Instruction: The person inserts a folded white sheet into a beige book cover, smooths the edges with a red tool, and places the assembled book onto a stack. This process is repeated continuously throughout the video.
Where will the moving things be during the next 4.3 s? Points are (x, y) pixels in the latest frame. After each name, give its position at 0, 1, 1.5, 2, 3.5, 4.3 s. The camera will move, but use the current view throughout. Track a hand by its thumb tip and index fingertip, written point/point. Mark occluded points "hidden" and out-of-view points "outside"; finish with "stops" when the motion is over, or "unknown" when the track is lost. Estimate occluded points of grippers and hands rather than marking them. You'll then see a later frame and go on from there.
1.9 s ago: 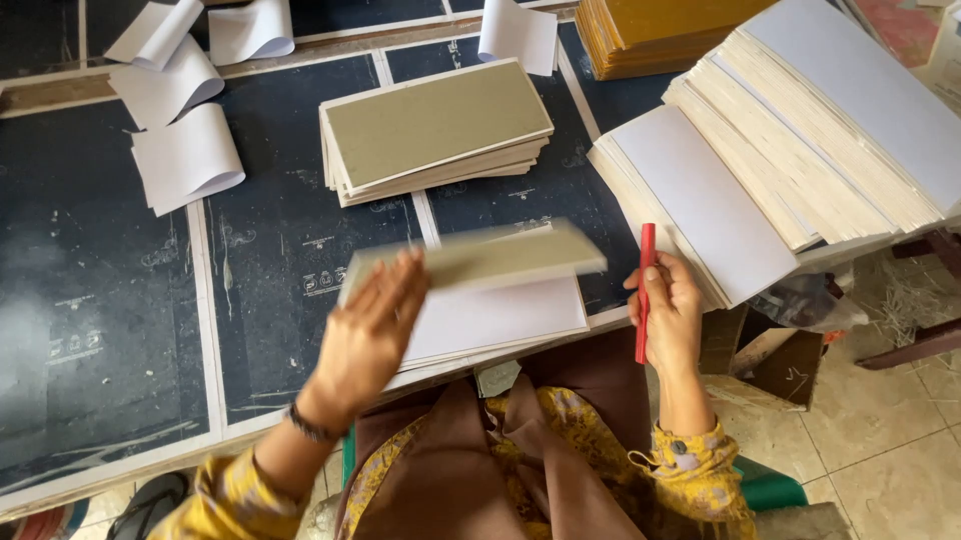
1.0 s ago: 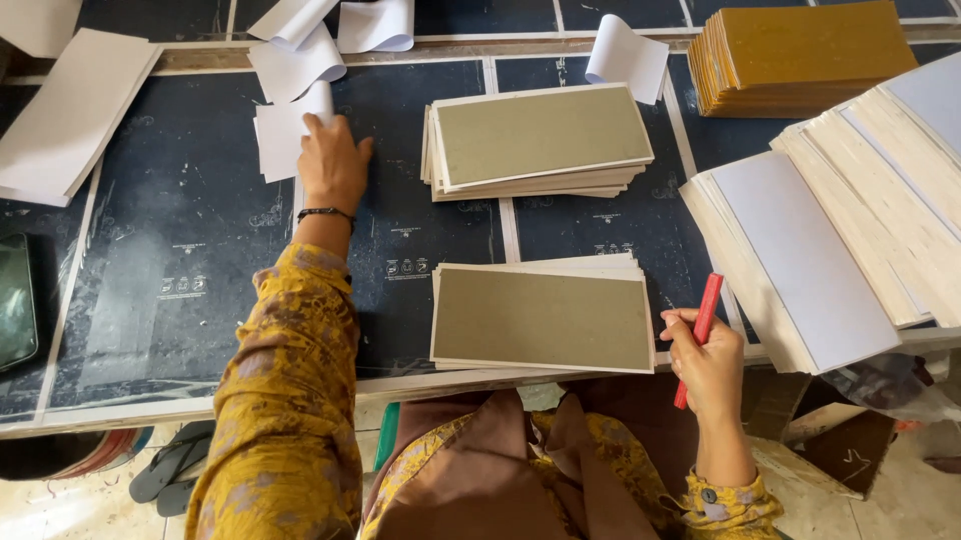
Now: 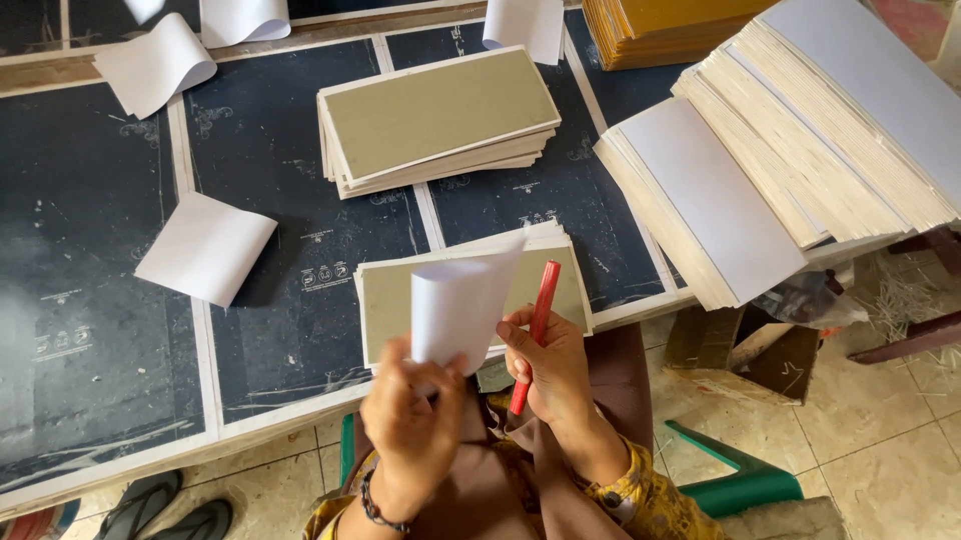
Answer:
red smoothing tool: (533, 339) (626, 318) (626, 324) (620, 320) (481, 286) (391, 280)
folded white sheet: (463, 307) (470, 297) (474, 300) (468, 299) (478, 293) (478, 293)
left hand: (452, 364)/(439, 384) (360, 339)/(360, 347) (368, 345)/(367, 351) (369, 346)/(368, 346) (392, 341)/(378, 283) (388, 348)/(355, 276)
right hand: (501, 327)/(508, 328) (596, 317)/(603, 321) (594, 322)/(601, 324) (586, 325)/(593, 328) (490, 310)/(476, 255) (409, 312)/(394, 273)

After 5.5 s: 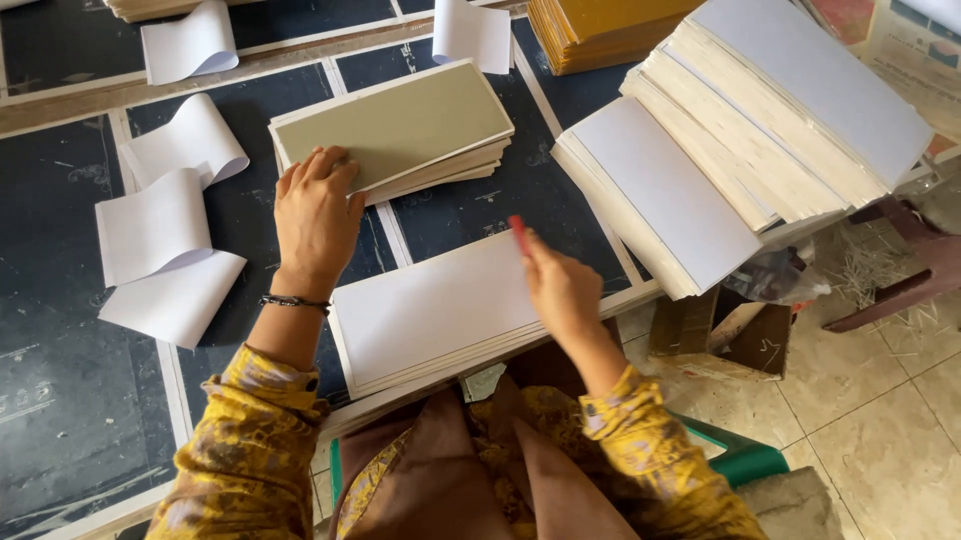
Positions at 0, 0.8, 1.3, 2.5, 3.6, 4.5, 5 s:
red smoothing tool: (524, 245) (578, 271) (585, 287) (508, 329) (587, 293) (581, 295) (567, 280)
beige book cover: (393, 127) (450, 308) (437, 310) (437, 310) hidden hidden hidden
folded white sheet: (153, 226) (153, 226) (139, 229) (522, 375) (419, 316) (422, 311) (402, 310)
left hand: (363, 196)/(354, 168) (406, 376)/(343, 328) (223, 229)/(174, 218) (474, 452)/(479, 398) (343, 369)/(344, 376) (343, 374)/(337, 375) (527, 366)/(496, 291)
right hand: (526, 264)/(524, 234) (558, 283)/(561, 274) (555, 283)/(556, 275) (495, 334)/(501, 327) (563, 297)/(570, 296) (549, 307)/(558, 308) (554, 304)/(547, 286)

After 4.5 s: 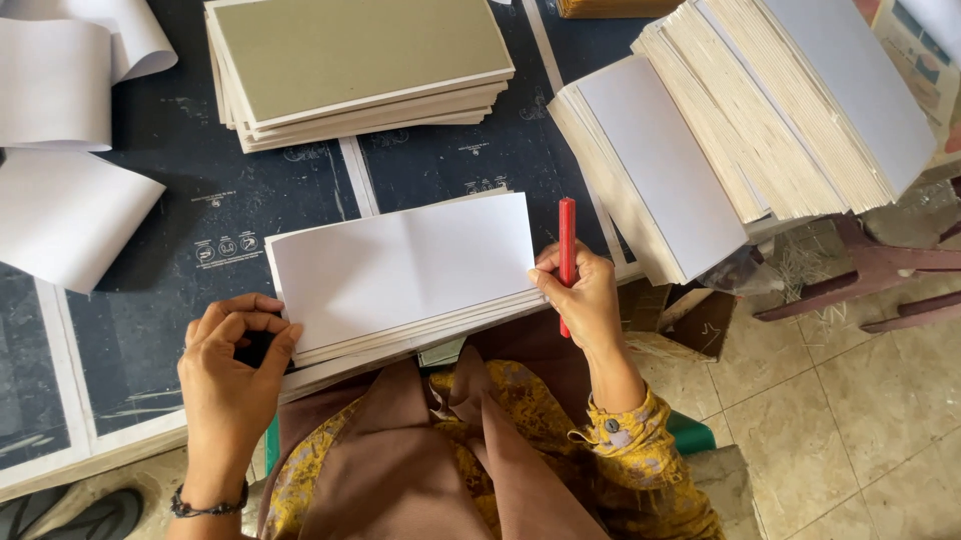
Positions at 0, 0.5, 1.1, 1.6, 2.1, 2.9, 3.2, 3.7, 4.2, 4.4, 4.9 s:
red smoothing tool: (566, 267) (551, 248) (350, 299) (297, 261) (321, 281) (520, 198) (576, 235) (538, 244) (457, 305) (454, 301) (466, 291)
beige book cover: (360, 52) (360, 52) (360, 52) (360, 52) (360, 52) (360, 52) (411, 93) (414, 286) (406, 284) stops
beige book cover: hidden hidden hidden hidden hidden hidden (359, 69) (381, 118) (370, 85) stops
folded white sheet: (402, 272) (381, 269) stops
folded white sheet: (54, 83) (54, 83) (54, 83) (54, 83) (54, 83) (54, 83) (54, 83) (54, 83) (54, 83) (14, 76) outside
left hand: (292, 331)/(284, 331) (503, 338)/(477, 253) (331, 332)/(288, 251) (332, 336)/(278, 252) (312, 328)/(297, 263) (336, 122)/(328, 83) (303, 147)/(316, 123) (369, 322)/(324, 273) (227, 114)/(227, 84) (119, 112)/(71, 67) (87, 121)/(63, 112)
right hand: (529, 275)/(540, 278) (534, 273)/(529, 253) (380, 337)/(362, 302) (321, 299)/(304, 266) (355, 315)/(329, 277) (526, 226)/(524, 199) (577, 219)/(576, 197) (518, 267)/(520, 230) (447, 332)/(451, 279) stops

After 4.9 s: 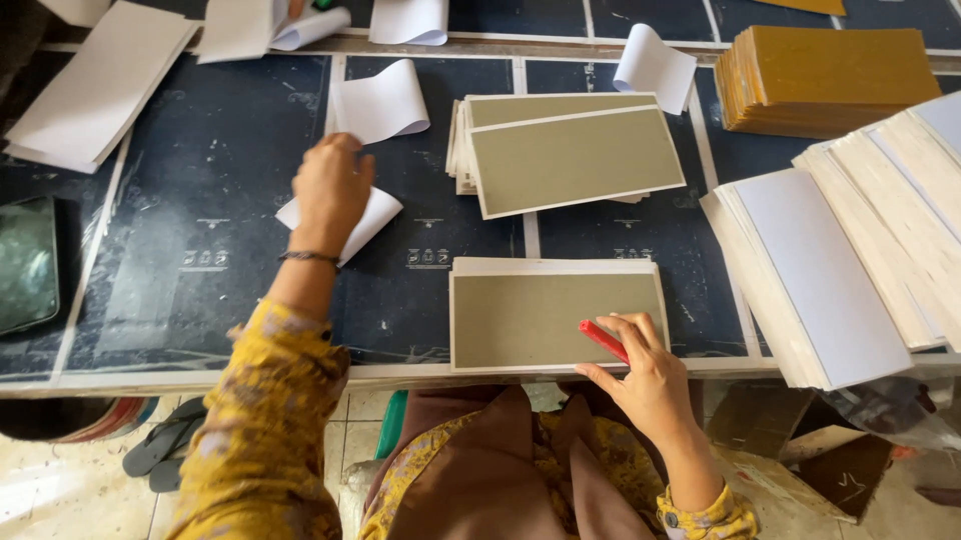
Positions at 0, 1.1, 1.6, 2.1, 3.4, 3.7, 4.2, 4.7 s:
red smoothing tool: (605, 341) (626, 349) (672, 366) (661, 346) (699, 346) (695, 346) (681, 333) (500, 329)
folded white sheet: (378, 102) (543, 314) (696, 396) (589, 375) (541, 322) (541, 324) (553, 320) (553, 320)
left hand: (370, 159)/(359, 151) (531, 356)/(516, 361) (475, 367)/(462, 326) (532, 354)/(523, 351) (452, 338)/(446, 335) (449, 339)/(443, 337) (608, 389)/(610, 320) (490, 348)/(476, 281)
right hand: (580, 370)/(598, 327) (582, 338)/(598, 341) (626, 359)/(638, 360) (625, 367)/(633, 363) (658, 345)/(669, 349) (658, 345)/(667, 348) (656, 348)/(663, 338) (511, 366)/(500, 326)

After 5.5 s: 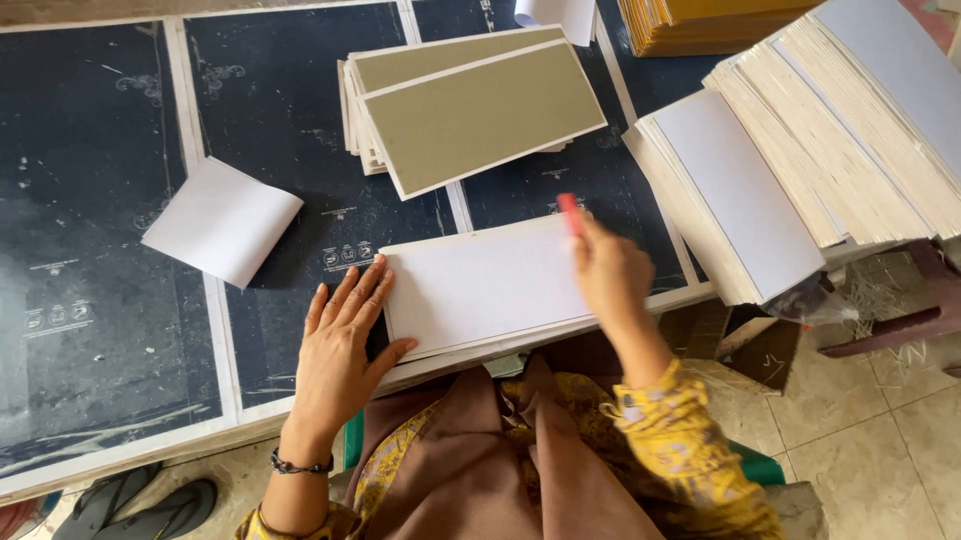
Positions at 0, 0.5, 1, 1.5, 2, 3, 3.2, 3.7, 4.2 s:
red smoothing tool: (574, 220) (497, 299) (509, 241) (656, 266) (616, 274) (571, 342) (581, 282) (620, 309) (648, 289)
beige book cover: (483, 117) (483, 117) (483, 117) (514, 212) (497, 282) (497, 282) (497, 282) (497, 282) hidden
folded white sheet: (222, 220) (222, 220) (222, 220) (222, 220) (216, 210) (539, 345) (598, 369) (511, 305) (513, 276)
left hand: (419, 344)/(393, 272) (426, 335)/(398, 262) (445, 254)/(432, 202) (430, 264)/(449, 234) (258, 258)/(232, 222) (537, 399)/(528, 372) (605, 495)/(597, 391) (428, 326)/(419, 331) (398, 326)/(395, 328)
right hand: (576, 242)/(575, 212) (520, 333)/(499, 280) (522, 272)/(512, 228) (664, 243)/(666, 222) (599, 287)/(606, 274) (542, 353)/(553, 364) (546, 352)/(553, 363) (592, 309)/(598, 303) (621, 286)/(625, 286)

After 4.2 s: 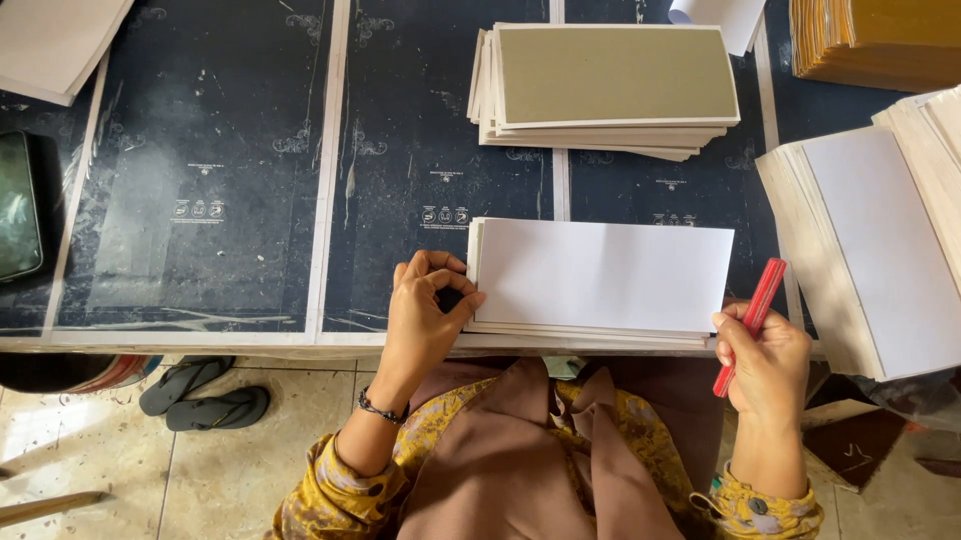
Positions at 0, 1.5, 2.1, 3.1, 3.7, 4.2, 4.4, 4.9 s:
red smoothing tool: (748, 327) (737, 304) (626, 287) (472, 279) (574, 257) (731, 295) (731, 297) (767, 313)
beige book cover: (616, 75) (616, 75) (616, 75) (616, 75) (616, 75) (616, 75) (615, 84) (595, 284)
folded white sheet: (604, 276) (583, 279) (583, 279) (583, 279) (583, 279) (583, 279) (583, 279) hidden
left hand: (479, 296)/(475, 297) (654, 361)/(633, 266) (496, 313)/(485, 236) (487, 308)/(487, 238) (497, 326)/(489, 246) (554, 151)/(554, 92) (536, 145)/(545, 121) (531, 339)/(530, 317)
right hand: (717, 317)/(721, 318) (700, 320)/(724, 304) (633, 316)/(623, 257) (485, 324)/(465, 280) (584, 285)/(581, 251) (738, 271)/(749, 239) (740, 272)/(749, 243) (767, 274)/(762, 258)

